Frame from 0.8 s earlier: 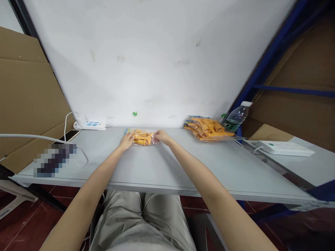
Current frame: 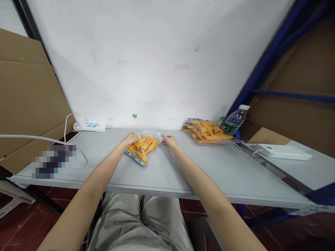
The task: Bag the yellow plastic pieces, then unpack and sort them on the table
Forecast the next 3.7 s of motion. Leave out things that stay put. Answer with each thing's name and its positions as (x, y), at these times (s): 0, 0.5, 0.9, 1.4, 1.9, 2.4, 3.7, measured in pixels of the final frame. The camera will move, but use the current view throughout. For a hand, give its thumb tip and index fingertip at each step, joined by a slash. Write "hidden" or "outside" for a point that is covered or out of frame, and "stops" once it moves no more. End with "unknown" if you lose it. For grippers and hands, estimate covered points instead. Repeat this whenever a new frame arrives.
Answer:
clear plastic bag with colorful header: (142, 148) (145, 152) (144, 153) (145, 156) (145, 155) (146, 156) (146, 157)
bunch of yellow plastic pieces: (143, 147) (145, 151) (145, 151) (145, 154) stops
right hand: (159, 135)/(162, 135) (155, 139)/(157, 139) (154, 136)/(156, 139) (153, 137)/(156, 140) (156, 140)/(155, 138) (158, 141)/(159, 140) (159, 145)/(156, 141)

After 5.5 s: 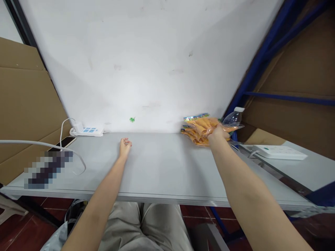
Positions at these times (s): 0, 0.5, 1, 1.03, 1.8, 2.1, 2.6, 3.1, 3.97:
left hand: (130, 142)/(128, 139) (130, 143)/(128, 140) (130, 144)/(129, 140) (130, 144)/(129, 141) (133, 147)/(136, 146) stops

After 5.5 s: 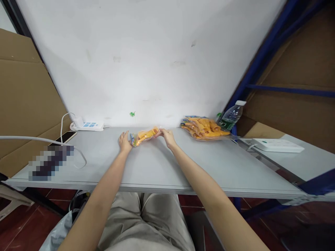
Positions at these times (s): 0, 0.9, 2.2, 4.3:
clear plastic bag with colorful header: (145, 136) (150, 135) (154, 126) (145, 137)
bunch of yellow plastic pieces: (146, 136) (150, 135) (153, 126) (151, 134)
left hand: (129, 141)/(129, 132) (141, 143)/(143, 140) (147, 124)/(146, 124) (133, 130)/(133, 135)
right hand: (159, 128)/(156, 135) (157, 140)/(153, 140) (160, 123)/(160, 125) (158, 129)/(158, 133)

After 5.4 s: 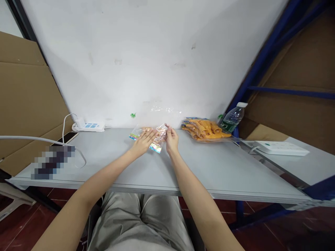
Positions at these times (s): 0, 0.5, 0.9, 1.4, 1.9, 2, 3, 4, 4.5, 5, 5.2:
clear plastic bag with colorful header: (153, 130) (91, 93) (89, 116) (89, 126) (88, 128) (87, 128) (86, 140) stops
clear plastic bag with colorful header: (206, 128) (206, 128) (206, 128) (206, 128) (206, 128) (206, 128) (205, 127) (208, 125) (166, 118) (143, 135) (139, 135)
bunch of yellow plastic pieces: (152, 134) (152, 134) (152, 134) (153, 135) (156, 133) (156, 132) (159, 131) stops
bunch of yellow plastic pieces: (206, 128) (206, 128) (206, 128) (206, 128) (206, 128) (206, 128) (205, 127) (208, 125) (162, 120) (143, 134) (139, 134)
left hand: (149, 141)/(160, 137) (96, 99)/(93, 83) (99, 131)/(102, 121) (102, 138)/(98, 136) (100, 137)/(99, 133) (101, 136)/(99, 133) (106, 137)/(110, 137) (103, 139)/(107, 136) (134, 131)/(135, 130) (133, 133)/(130, 129) (133, 135)/(125, 129)
right hand: (169, 126)/(164, 124) (159, 129)/(157, 130) (153, 133)/(153, 137) (149, 145)/(148, 144) (154, 142)/(152, 141) (156, 141)/(154, 140) (202, 132)/(197, 135) (204, 115)/(198, 117) (171, 107)/(165, 112) (158, 127)/(155, 131) (154, 130)/(152, 129)

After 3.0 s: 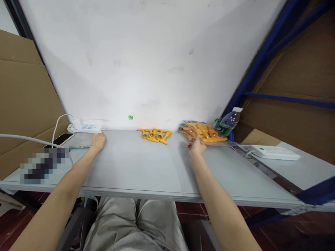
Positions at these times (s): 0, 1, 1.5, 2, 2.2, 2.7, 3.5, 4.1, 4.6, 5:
clear plastic bag with colorful header: (202, 131) (205, 129) (163, 121) (140, 137) (136, 137) (140, 137) (143, 136) (143, 135) (142, 141) (143, 137)
bunch of yellow plastic pieces: (202, 131) (205, 129) (159, 123) (140, 137) (136, 137) (140, 138) (143, 135) stops
left hand: (103, 139)/(107, 139) (99, 141)/(103, 138) (132, 133)/(133, 133) (130, 135)/(127, 131) (131, 137)/(123, 132) (132, 139)/(134, 141) (135, 140)/(136, 135) (136, 140)/(137, 133) (135, 139)/(134, 136) (138, 139)/(139, 129)
right hand: (198, 135)/(193, 138) (201, 119)/(195, 121) (169, 110)/(162, 116) (156, 130)/(153, 134) (151, 133)/(150, 132) (148, 142)/(149, 140) (151, 133)/(150, 137) (151, 133)/(149, 135) (149, 139)/(150, 140) (153, 131)/(151, 133)

